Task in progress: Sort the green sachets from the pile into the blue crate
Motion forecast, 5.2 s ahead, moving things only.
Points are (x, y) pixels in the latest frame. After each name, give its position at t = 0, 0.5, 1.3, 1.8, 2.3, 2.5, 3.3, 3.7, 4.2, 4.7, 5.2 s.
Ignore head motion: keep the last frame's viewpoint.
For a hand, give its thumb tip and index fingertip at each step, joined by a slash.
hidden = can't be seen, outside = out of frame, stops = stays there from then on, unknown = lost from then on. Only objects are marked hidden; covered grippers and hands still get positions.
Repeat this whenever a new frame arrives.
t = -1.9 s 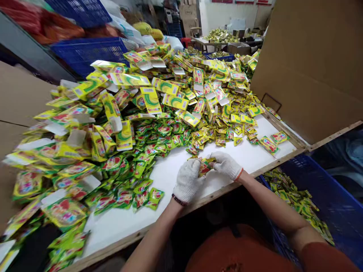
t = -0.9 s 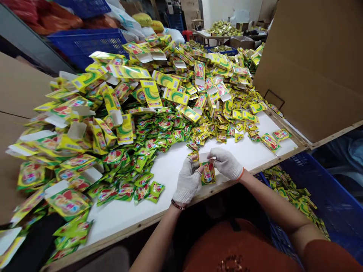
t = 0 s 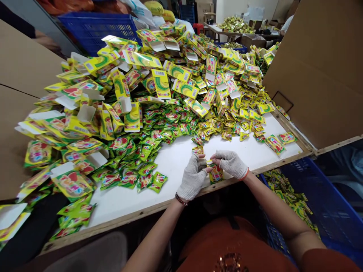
yellow-green candy box: (216, 173) (216, 172) (293, 142) stops
small yellow sachet: hidden hidden (226, 137) (213, 152) (219, 150) (221, 150) (229, 147) stops
bunch of yellow and green sachets: hidden hidden (202, 151) (206, 153) (204, 152) (183, 143) (190, 144) (193, 142) (186, 152) (190, 149) (200, 137)
left hand: (211, 167)/(204, 158) (209, 165)/(211, 164) (202, 150)/(202, 148) (210, 154)/(209, 151) (204, 150)/(201, 148) (183, 142)/(182, 142) (197, 143)/(192, 142) (195, 142)/(191, 142) (182, 153)/(180, 152) (191, 147)/(192, 145) (200, 134)/(195, 132)
right hand: (212, 160)/(210, 162) (218, 164)/(215, 165) (225, 140)/(224, 135) (212, 156)/(215, 154) (223, 151)/(218, 150) (209, 143)/(209, 139) (192, 143)/(193, 145) (192, 141)/(194, 140) (186, 153)/(187, 153) (191, 146)/(192, 148) (201, 133)/(202, 133)

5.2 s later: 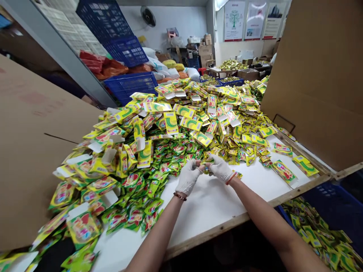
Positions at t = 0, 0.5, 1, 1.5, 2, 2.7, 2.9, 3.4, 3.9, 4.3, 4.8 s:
yellow-green candy box: (201, 138) (205, 143) (200, 181) (204, 181) (201, 179) (214, 203) (214, 208) (218, 208) (217, 209) (323, 192) hidden
bunch of yellow and green sachets: (205, 168) (229, 148) (211, 163) (206, 174) hidden hidden hidden hidden hidden hidden hidden
left hand: (205, 165)/(201, 162) (205, 150)/(199, 152) (205, 181)/(197, 177) (206, 183)/(204, 176) (201, 180)/(198, 169) (211, 201)/(208, 188) (210, 200)/(208, 198) (212, 202)/(205, 190) (212, 201)/(212, 198) (225, 187)/(222, 183) (226, 188)/(223, 185)
right hand: (206, 164)/(208, 162) (224, 145)/(226, 146) (209, 161)/(211, 161) (204, 173)/(207, 174) (205, 176)/(200, 177) (219, 194)/(218, 189) (215, 194)/(213, 194) (215, 193)/(213, 196) unknown

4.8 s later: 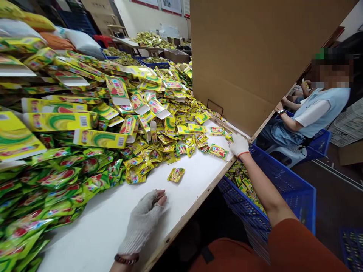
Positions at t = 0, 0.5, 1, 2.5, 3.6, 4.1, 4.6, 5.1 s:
yellow-green candy box: (230, 138) (226, 139) (297, 164) hidden hidden hidden hidden hidden
yellow-green candy box: hidden hidden hidden (131, 192) (126, 197) (136, 206) stops
yellow-green candy box: hidden hidden hidden (154, 154) (166, 159) stops
left hand: (165, 197)/(163, 194) (166, 196)/(164, 194) (167, 197)/(167, 194) (61, 210)/(29, 210) (127, 210)/(113, 198) (147, 212)/(138, 217) (142, 219)/(140, 219) (146, 219)/(144, 206)
right hand: (224, 146)/(226, 139) (224, 139)/(223, 139) (253, 143)/(246, 144) (168, 166)/(164, 158) (162, 187)/(154, 178) (168, 221)/(164, 208) (157, 213)/(160, 212) (169, 210)/(158, 218)

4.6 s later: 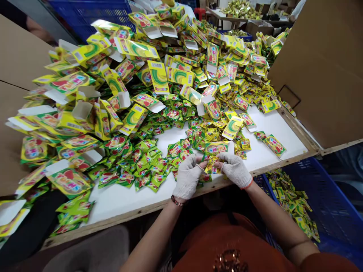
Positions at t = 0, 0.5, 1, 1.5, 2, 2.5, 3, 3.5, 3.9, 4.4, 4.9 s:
yellow-green candy box: (218, 148) (218, 148) (218, 148) (222, 156) (220, 161) (221, 160) (218, 159) (218, 167) (217, 167) (222, 167) (226, 166)
bunch of yellow and green sachets: (210, 163) (211, 165) (219, 169) (237, 150) (230, 152) (229, 151) hidden hidden hidden hidden hidden
left hand: (207, 160)/(203, 160) (209, 162)/(206, 154) (217, 164)/(214, 160) (216, 159)/(218, 144) (215, 166)/(220, 154) (216, 166)/(218, 152) (221, 164)/(217, 149) (217, 165)/(211, 157) (216, 164)/(208, 158) (220, 167)/(212, 155) (213, 161)/(214, 159)
right hand: (215, 163)/(216, 164) (222, 166)/(213, 167) (221, 165)/(220, 153) (237, 146)/(235, 142) (233, 159)/(230, 158) (229, 155)/(226, 150) (227, 161)/(218, 154) (223, 160)/(223, 155) (220, 158)/(216, 151) (221, 159)/(217, 162) (238, 157)/(231, 158)

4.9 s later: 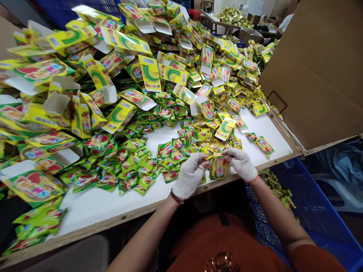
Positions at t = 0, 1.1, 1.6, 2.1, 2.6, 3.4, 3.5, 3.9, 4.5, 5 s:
yellow-green candy box: (218, 167) (258, 151) stops
yellow-green candy box: (225, 128) (225, 128) (225, 128) (240, 118) (226, 139) (236, 151) (233, 152) (229, 153) (230, 158) (226, 155)
bunch of yellow and green sachets: hidden (210, 154) (225, 154) (260, 149) (245, 146) (246, 148) (243, 150) hidden hidden hidden
left hand: (205, 161)/(207, 159) (203, 151)/(202, 149) (222, 150)/(221, 149) (224, 127)/(228, 130) (222, 144)/(217, 125) (224, 157)/(228, 144) (223, 158)/(225, 146) (221, 160)/(221, 151) (218, 164)/(224, 150) (221, 160)/(220, 145)
right hand: (231, 157)/(224, 158) (218, 152)/(221, 154) (227, 151)/(226, 147) (263, 145)/(261, 145) (244, 140)/(246, 145) (247, 144)/(247, 146) (243, 146)/(243, 148) (233, 146)/(233, 151) (235, 156)/(233, 158) (228, 157)/(223, 160)

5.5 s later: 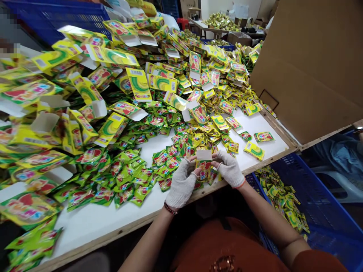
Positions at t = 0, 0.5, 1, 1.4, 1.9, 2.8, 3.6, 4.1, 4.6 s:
yellow-green candy box: (204, 167) (200, 174) (200, 175) (203, 174) (316, 218) hidden hidden hidden hidden
candy box with watermelon print: (263, 137) (263, 137) (263, 137) (263, 137) (263, 137) (257, 133) (205, 170) stops
left hand: (201, 168)/(197, 158) (197, 169)/(191, 166) (198, 172)/(195, 160) (196, 169)/(195, 162) (208, 166)/(208, 163) (211, 166)/(209, 160) (181, 134)/(186, 131) (190, 147)/(183, 143) (196, 148)/(194, 152)
right hand: (211, 162)/(211, 158) (201, 166)/(197, 164) (202, 168)/(198, 171) (211, 163)/(206, 162) (249, 153)/(250, 145) (262, 135)/(264, 129) (234, 145)/(236, 145) (232, 145)/(233, 143) (216, 155)/(216, 153)

